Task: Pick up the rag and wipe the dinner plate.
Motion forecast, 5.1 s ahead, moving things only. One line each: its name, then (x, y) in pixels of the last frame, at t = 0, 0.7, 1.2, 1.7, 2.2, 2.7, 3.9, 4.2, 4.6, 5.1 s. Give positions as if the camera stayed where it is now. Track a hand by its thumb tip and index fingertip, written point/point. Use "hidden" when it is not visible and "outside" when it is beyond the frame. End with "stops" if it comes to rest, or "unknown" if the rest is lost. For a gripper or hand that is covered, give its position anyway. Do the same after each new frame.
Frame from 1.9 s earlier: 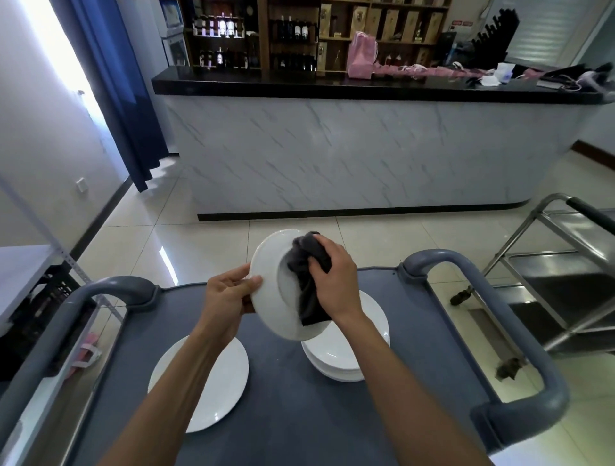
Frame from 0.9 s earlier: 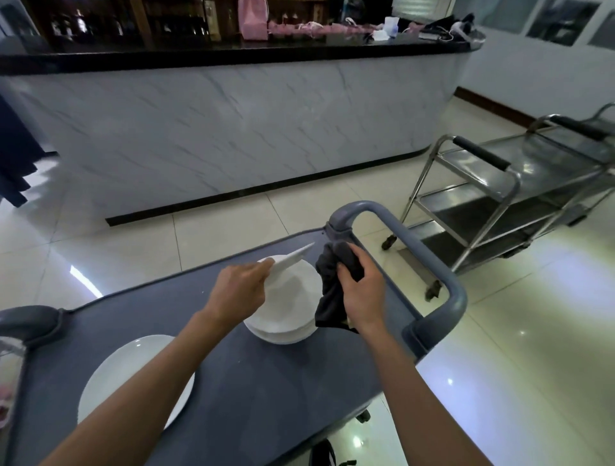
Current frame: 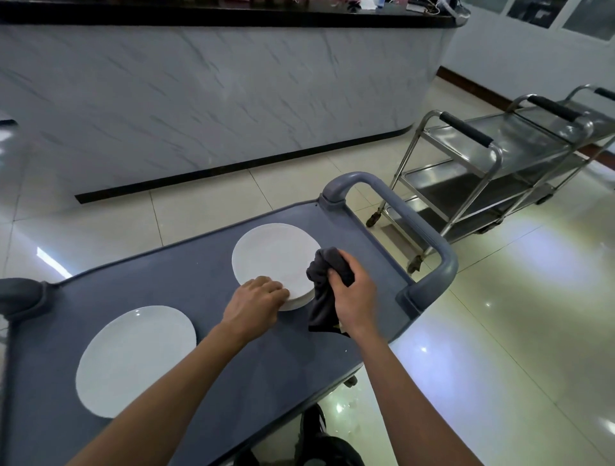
dark gray rag: (326, 286) (305, 280) (236, 282) (166, 322) (157, 339) (166, 341) (148, 355) (141, 304) (174, 266) (151, 300)
white dinner plate: (135, 360) (135, 360) (135, 360) (135, 360) (135, 363) (139, 363) (157, 339) (163, 323) (149, 288) (136, 251)
left hand: (274, 302)/(281, 301) (270, 296)/(267, 287) (195, 313)/(196, 300) (112, 361)/(101, 346) (95, 381)/(86, 372) (94, 381)/(90, 383) (119, 377)/(125, 358) (125, 353)/(131, 335) (122, 323)/(122, 306) (112, 296)/(111, 280)
right hand: (332, 270)/(335, 250) (311, 265)/(311, 247) (238, 267)/(236, 249) (167, 308)/(153, 293) (158, 324)/(141, 311) (168, 328)/(153, 313) (161, 357)/(145, 327) (155, 301)/(137, 275) (187, 266)/(176, 237) (164, 301)/(153, 268)

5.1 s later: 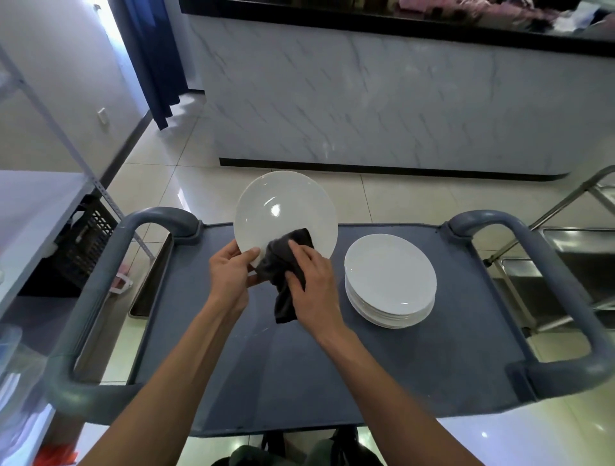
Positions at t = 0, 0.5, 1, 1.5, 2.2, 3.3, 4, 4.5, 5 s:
dark gray rag: (283, 267) (313, 256) (300, 224) (294, 260) (310, 220) (344, 241) (345, 234) (346, 237) (342, 253)
white dinner plate: (286, 222) (288, 231) (308, 262) (297, 248) (304, 251) (300, 228) (299, 232) (303, 226) (300, 240)
left hand: (257, 252)/(261, 239) (256, 256)/(260, 243) (272, 270)/(279, 259) (263, 265)/(269, 250) (268, 265)/(276, 250) (265, 250)/(268, 235) (260, 227)/(267, 206) (265, 225)/(272, 203) (271, 231)/(286, 249)
right hand: (291, 272)/(293, 241) (328, 262)/(321, 234) (315, 225)/(306, 198) (314, 269)/(296, 243) (328, 220)/(321, 193) (351, 233)/(365, 207) (351, 230)/(353, 198) (362, 232)/(360, 218) (357, 253)/(352, 237)

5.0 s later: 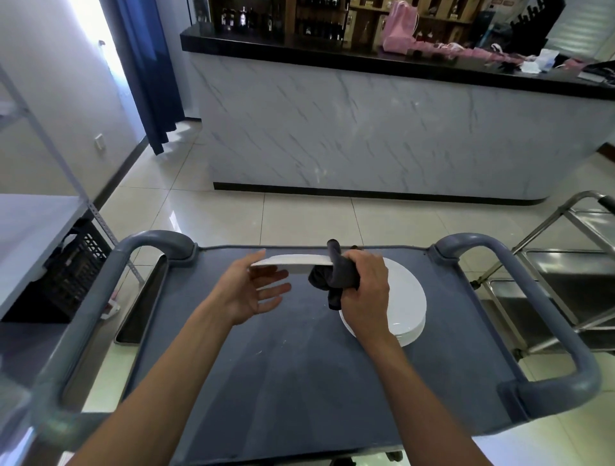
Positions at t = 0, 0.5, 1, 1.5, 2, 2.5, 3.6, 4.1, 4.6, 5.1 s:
dark gray rag: (335, 275) (330, 292) (314, 291) (299, 283) (319, 271) (310, 245) (298, 264) (294, 270) (309, 244) (332, 254)
white dinner plate: (296, 262) (289, 259) (293, 252) (299, 250) (307, 256) (308, 280) (281, 228) (296, 244) (312, 264) (318, 279)
left hand: (267, 254)/(282, 271) (257, 255)/(264, 255) (270, 253)/(276, 248) (274, 253)/(281, 251) (285, 252)/(292, 251) (289, 274)/(293, 271) (255, 241)/(260, 233) (271, 253)/(278, 250) (294, 267)/(299, 262) (294, 278)/(301, 272)
right hand: (349, 275)/(345, 260) (343, 298)/(334, 271) (322, 283)/(318, 263) (310, 271)/(310, 253) (328, 261)/(329, 242) (320, 230)/(316, 214) (311, 253)/(315, 236) (307, 253)/(306, 235) (322, 225)/(317, 210) (343, 238)/(341, 220)

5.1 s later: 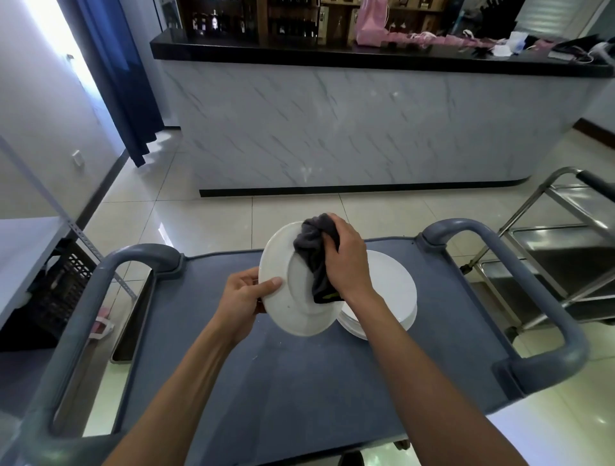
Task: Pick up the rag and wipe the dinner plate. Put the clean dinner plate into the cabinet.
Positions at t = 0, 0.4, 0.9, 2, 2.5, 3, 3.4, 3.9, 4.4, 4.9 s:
dark gray rag: (317, 252) (334, 261) (379, 278) (458, 279) (455, 289) (438, 299) (426, 298) (392, 294) (300, 319) (237, 334)
white dinner plate: (301, 279) (312, 274) (341, 260) (379, 269) (373, 280) (372, 285) stops
left hand: (280, 280)/(287, 273) (294, 274)/(298, 269) (321, 261)/(324, 257) (367, 298)/(382, 288) (371, 325)/(378, 300) (376, 327)/(377, 308) (393, 322)/(386, 318) (377, 296)/(371, 279) (291, 320)/(284, 301) (228, 328)/(220, 316)
right hand: (327, 235)/(323, 217) (331, 253)/(344, 226) (381, 260)/(395, 246) (462, 261)/(473, 242) (454, 271)/(466, 253) (437, 283)/(444, 264) (423, 282)/(429, 263) (389, 278)/(395, 257) (298, 303)/(297, 281) (241, 320)/(240, 301)

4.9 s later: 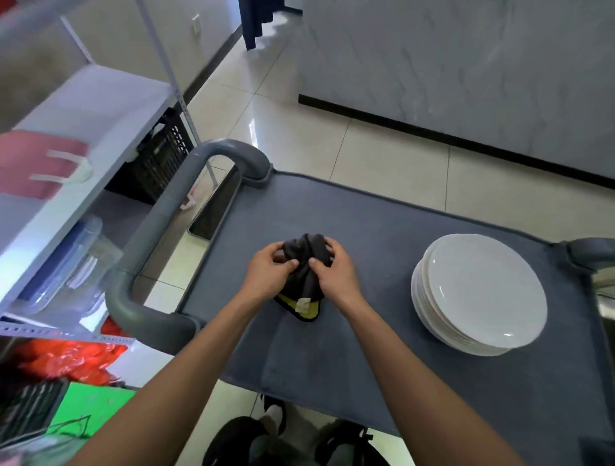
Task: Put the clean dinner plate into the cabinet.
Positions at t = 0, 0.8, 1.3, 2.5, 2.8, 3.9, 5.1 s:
white dinner plate: (485, 290) (485, 290) (485, 290) (480, 291) (484, 295) (494, 300) outside
left hand: (296, 264)/(291, 247) (333, 244)/(330, 223) (448, 266)/(430, 235) (451, 270)/(441, 261) (445, 270)/(448, 269) (468, 302)/(465, 244) outside
right hand: (312, 261)/(317, 240) (358, 252)/(366, 235) (514, 298)/(526, 278) (517, 315)/(519, 303) (519, 317)/(520, 303) (494, 309)/(543, 291) outside

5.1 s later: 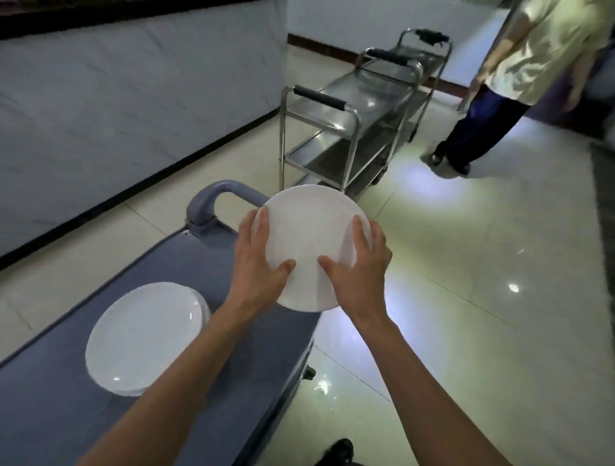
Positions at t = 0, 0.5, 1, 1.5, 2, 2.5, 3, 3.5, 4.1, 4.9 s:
white dinner plate: (310, 248) (493, 255) outside outside outside hidden hidden hidden hidden hidden
left hand: (296, 258)/(264, 207) (476, 258)/(470, 205) outside outside outside unknown
right hand: (324, 253)/(360, 215) (507, 267)/(560, 244) outside outside outside unknown

